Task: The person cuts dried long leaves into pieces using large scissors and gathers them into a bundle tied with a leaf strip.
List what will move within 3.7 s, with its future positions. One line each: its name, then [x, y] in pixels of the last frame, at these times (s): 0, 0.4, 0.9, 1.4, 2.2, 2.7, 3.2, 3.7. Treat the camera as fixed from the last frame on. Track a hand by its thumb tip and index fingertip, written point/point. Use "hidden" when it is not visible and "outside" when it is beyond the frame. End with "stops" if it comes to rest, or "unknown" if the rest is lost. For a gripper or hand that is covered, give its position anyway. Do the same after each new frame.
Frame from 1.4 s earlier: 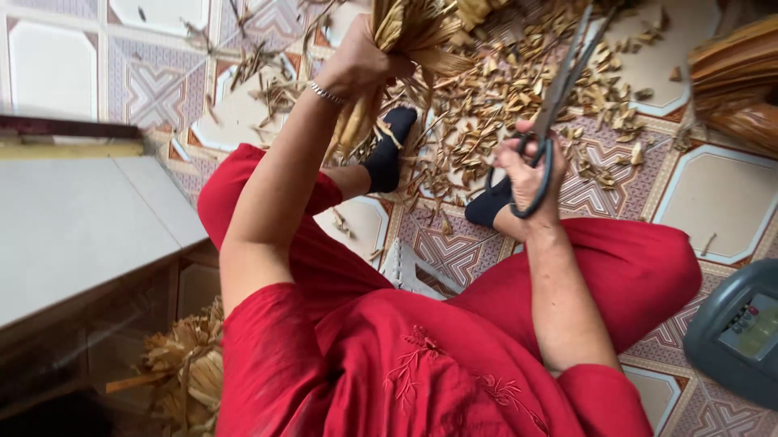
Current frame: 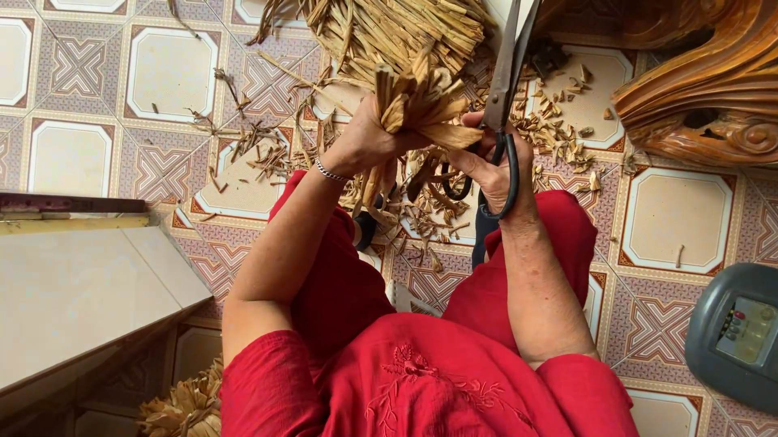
large black-handled scissors: [496, 115] [503, 106] [479, 102] [510, 100] [503, 111] [576, 94] [462, 146] [452, 151]
bunch of dried long leaves: [405, 119] [407, 117] [416, 128] [408, 123] [371, 108] [390, 135] [343, 105] [345, 108]
left hand: [437, 139]/[437, 106] [439, 148]/[437, 112] [429, 142]/[427, 130] [422, 132]/[414, 125] [397, 118]/[398, 100] [412, 159]/[414, 137] [369, 108]/[368, 98] [370, 116]/[371, 93]
right hand: [451, 159]/[465, 122] [461, 141]/[473, 118] [459, 146]/[442, 130] [467, 124]/[475, 103] [467, 132]/[481, 111] [516, 118]/[533, 94] [470, 173]/[452, 151] [458, 171]/[442, 166]

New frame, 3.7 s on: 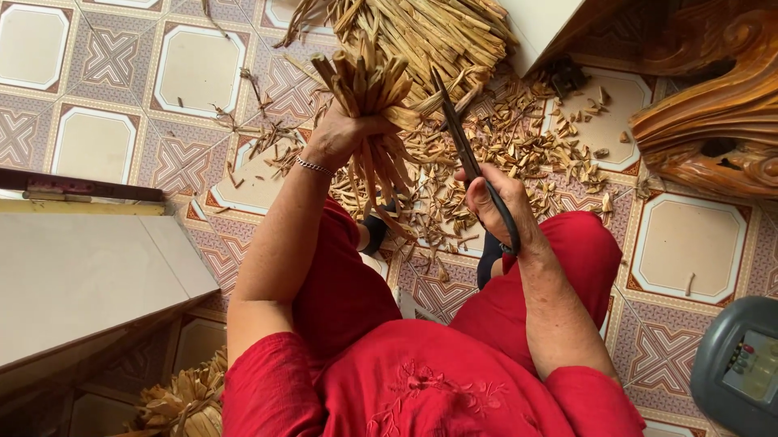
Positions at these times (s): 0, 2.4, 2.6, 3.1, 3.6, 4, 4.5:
large black-handled scissors: [469, 164] [512, 161] [505, 160] [476, 155] [489, 159] [474, 161] [569, 103]
bunch of dried long leaves: [368, 115] hidden [252, 254] [276, 232] [311, 143] [352, 106] [435, 110]
right hand: [474, 184]/[458, 178] [519, 175]/[499, 177] [509, 177]/[495, 179] [475, 168]/[473, 170] [489, 171]/[479, 171] [484, 178]/[464, 160] [527, 114]/[538, 97]

